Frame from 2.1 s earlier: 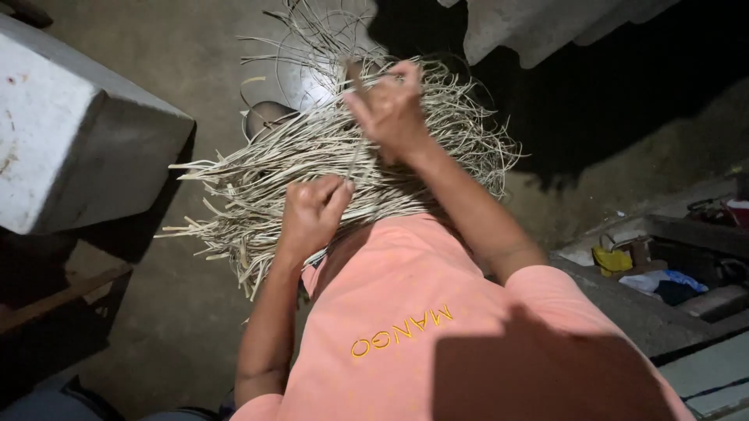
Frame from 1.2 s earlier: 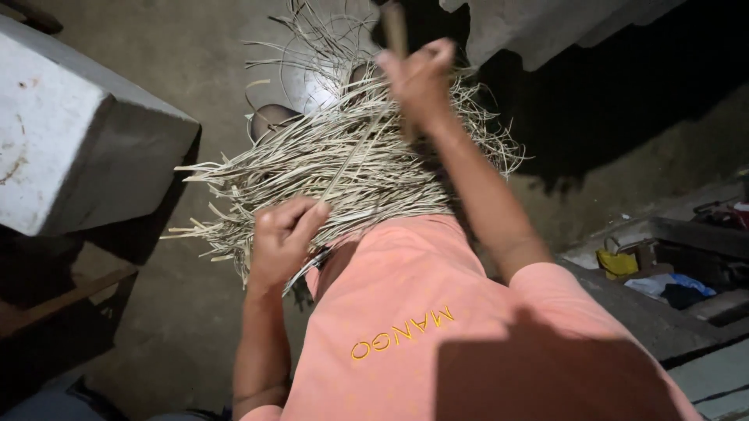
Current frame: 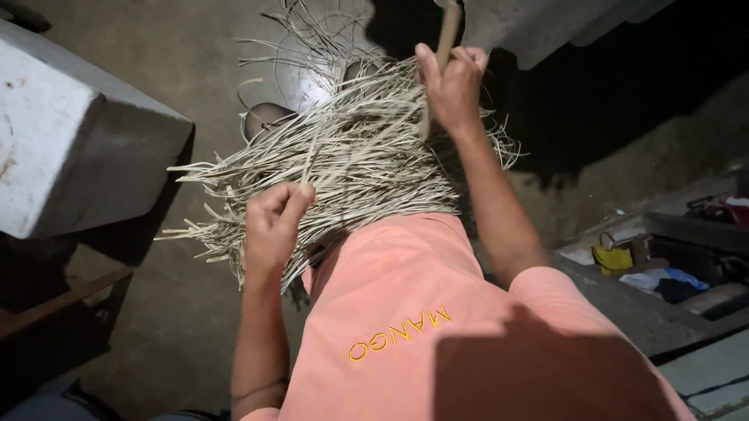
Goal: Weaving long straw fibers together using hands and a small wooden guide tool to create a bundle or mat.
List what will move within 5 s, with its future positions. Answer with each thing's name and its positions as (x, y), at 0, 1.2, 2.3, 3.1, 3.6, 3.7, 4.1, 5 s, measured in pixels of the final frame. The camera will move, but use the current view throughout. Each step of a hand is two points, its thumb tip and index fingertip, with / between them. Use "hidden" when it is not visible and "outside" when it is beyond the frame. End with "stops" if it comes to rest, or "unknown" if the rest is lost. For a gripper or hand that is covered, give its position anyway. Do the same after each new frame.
flat wooden stick tool: (439, 70) (372, 162) (330, 168) (406, 104) (328, 141) (331, 130) (431, 57) (311, 161)
small bunch of straw fibers: (363, 150) (343, 145) (333, 148) (327, 122) (327, 159) (326, 159) (363, 149) (308, 168)
left hand: (306, 192)/(314, 205) (319, 183)/(329, 189) (333, 197)/(326, 199) (295, 174)/(309, 183) (309, 177)/(321, 189) (317, 184)/(329, 196) (314, 233)/(318, 250) (316, 191)/(304, 207)
right hand: (418, 50)/(421, 83) (350, 146)/(332, 147) (304, 164)/(318, 173) (401, 96)/(356, 111) (301, 138)/(313, 169) (307, 119)/(319, 144) (421, 31)/(410, 67) (277, 163)/(314, 184)

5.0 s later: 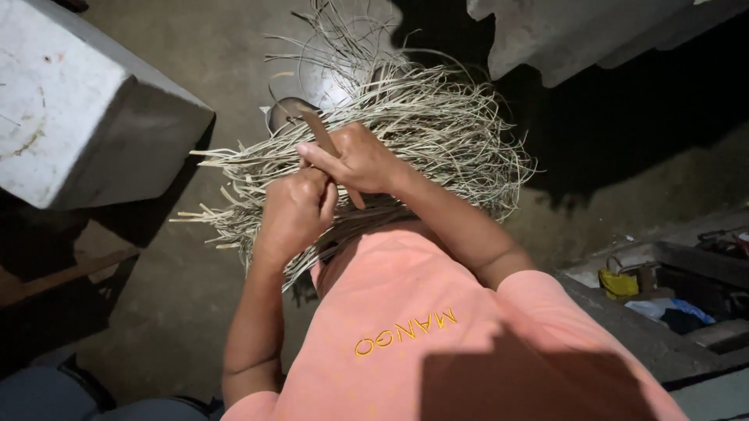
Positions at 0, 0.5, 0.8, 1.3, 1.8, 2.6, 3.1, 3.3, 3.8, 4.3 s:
flat wooden stick tool: (332, 154) (366, 115) (409, 75) (425, 82) (384, 120) (458, 117) (463, 106) (438, 134) (405, 131) (545, 87)
small bunch of straw fibers: (328, 161) (340, 160) (319, 146) (307, 140) (380, 137) (397, 108) (404, 108) (388, 111) (391, 142) (397, 131)
left hand: (333, 185)/(320, 200) (322, 200)/(309, 230) (227, 217)/(223, 230) (173, 206)/(171, 198) (371, 157)/(369, 167) (361, 138)/(367, 147) (367, 146)/(375, 154) (367, 150)/(374, 157) (388, 170)/(393, 163) (371, 169)/(375, 187)
right hand: (300, 153)/(332, 177) (345, 93)/(345, 93) (389, 54)/(390, 76) (397, 60)/(421, 82) (359, 111)/(377, 117) (432, 92)/(415, 111) (449, 83)/(433, 98) (420, 115)/(405, 128) (384, 99)/(396, 127) (543, 57)/(517, 73)

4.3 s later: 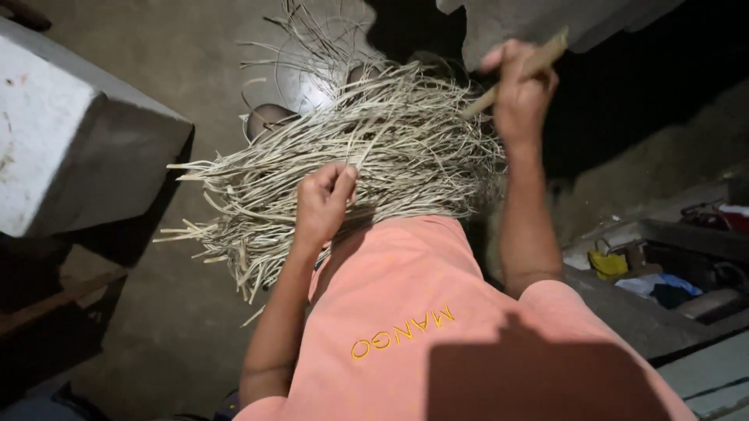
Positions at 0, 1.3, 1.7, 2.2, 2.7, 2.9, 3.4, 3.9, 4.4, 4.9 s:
flat wooden stick tool: (517, 76) (537, 85) (380, 153) (374, 151) (441, 50) (417, 93) (420, 47) (376, 181) (427, 43) (370, 141)
small bunch of straw fibers: (374, 131) (384, 131) (377, 163) (376, 165) (394, 148) (363, 136) (376, 152) (352, 159) (375, 144) (351, 174)
left hand: (351, 171)/(357, 188) (360, 166)/(368, 177) (372, 183)/(372, 192) (374, 182)/(376, 189) (357, 223)/(360, 226) (343, 192)/(345, 199) (348, 226)/(349, 230) (335, 179)/(338, 181) (339, 223)/(347, 230) (343, 198)/(349, 202)
right hand: (513, 47)/(489, 64) (536, 61)/(513, 69) (352, 147)/(372, 156) (348, 139)/(373, 153) (424, 18)/(434, 59) (395, 70)/(395, 84) (400, 20)/(415, 58) (338, 169)/(336, 164) (407, 16)/(418, 47) (337, 124)/(362, 150)

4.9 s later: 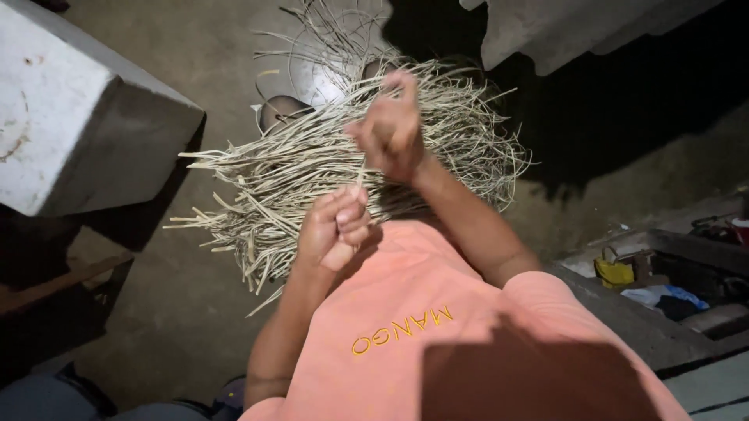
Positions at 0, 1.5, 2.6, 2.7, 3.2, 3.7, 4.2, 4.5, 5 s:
flat wooden stick tool: (384, 138) (341, 170) (359, 162) (357, 158) (451, 97) (588, 86) (427, 158) (392, 135) (367, 168)
small bunch of straw fibers: (363, 170) (353, 169) (352, 168) (353, 170) (393, 163) (463, 161) (394, 163) (383, 176) (374, 187)
left hand: (353, 194)/(359, 198) (347, 198)/(343, 210) (343, 184)/(340, 170) (337, 192)/(336, 177) (299, 264)/(309, 254) (284, 268)/(290, 252) (375, 185)/(365, 201) (372, 203)/(358, 227) (371, 201)/(369, 216)
right hand: (352, 119)/(376, 147) (316, 169)/(329, 168) (323, 142)/(352, 158) (324, 141)/(348, 149) (438, 66)/(445, 84) (590, 58)/(584, 74) (405, 165)/(392, 148) (367, 107)/(371, 118) (335, 151)/(356, 166)

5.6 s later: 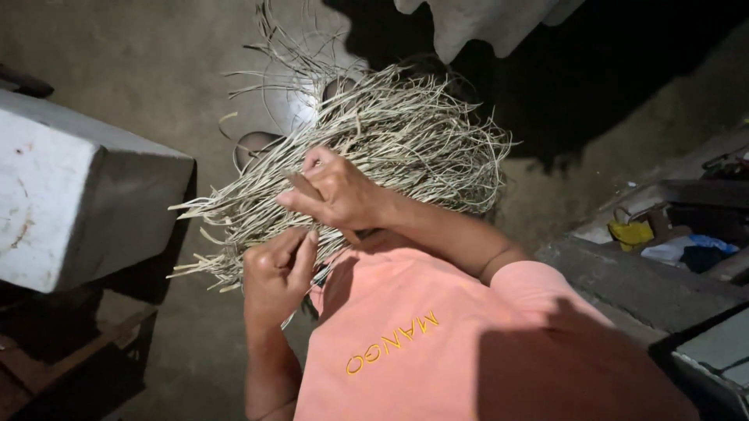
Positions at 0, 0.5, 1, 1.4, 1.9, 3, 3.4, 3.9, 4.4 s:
flat wooden stick tool: (323, 206) (379, 116) (477, 100) (488, 101) (332, 195) (495, 96) (383, 180) (459, 103) (294, 189)
small bunch of straw fibers: (318, 216) (342, 185) (344, 204) (306, 152) (324, 204) (325, 225) (347, 195) (325, 166) (288, 203)
left hand: (313, 234)/(320, 243) (300, 276)/(308, 272) (210, 303)/(218, 287) (275, 210)/(281, 211) (301, 212)/(310, 216) (136, 358)/(170, 343) (329, 210)/(336, 204) (224, 219)/(227, 215) (281, 212)/(277, 210)
right hand: (284, 201)/(298, 206) (357, 82)/(370, 113) (468, 65)/(470, 91) (515, 82)/(466, 96) (297, 192)/(308, 192) (501, 58)/(487, 86) (356, 188)/(340, 181) (427, 78)/(432, 93) (269, 178)/(296, 183)

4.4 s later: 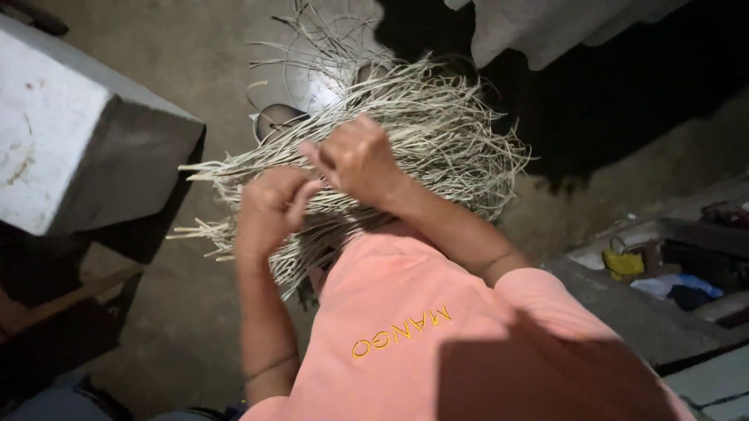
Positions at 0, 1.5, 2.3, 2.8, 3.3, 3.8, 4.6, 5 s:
flat wooden stick tool: (334, 164) (391, 161) (374, 164) (399, 142) (479, 88) (502, 86) (410, 127) (424, 131)
small bunch of straw fibers: (322, 178) (337, 148) (357, 164) (383, 164) (387, 141) (388, 109) (376, 139) (379, 183)
left hand: (311, 186)/(307, 183) (331, 154)/(321, 140) (354, 173)/(363, 183) (370, 171)/(364, 191) (279, 210)/(277, 225) (114, 234)/(102, 227) (398, 153)/(388, 162) (372, 205)/(360, 219)
right hand: (310, 148)/(335, 159) (376, 160)/(346, 147) (350, 155)/(351, 153) (371, 119)/(370, 131) (475, 40)/(464, 56) (504, 39)/(500, 70) (385, 112)/(392, 113) (398, 94)/(407, 111)

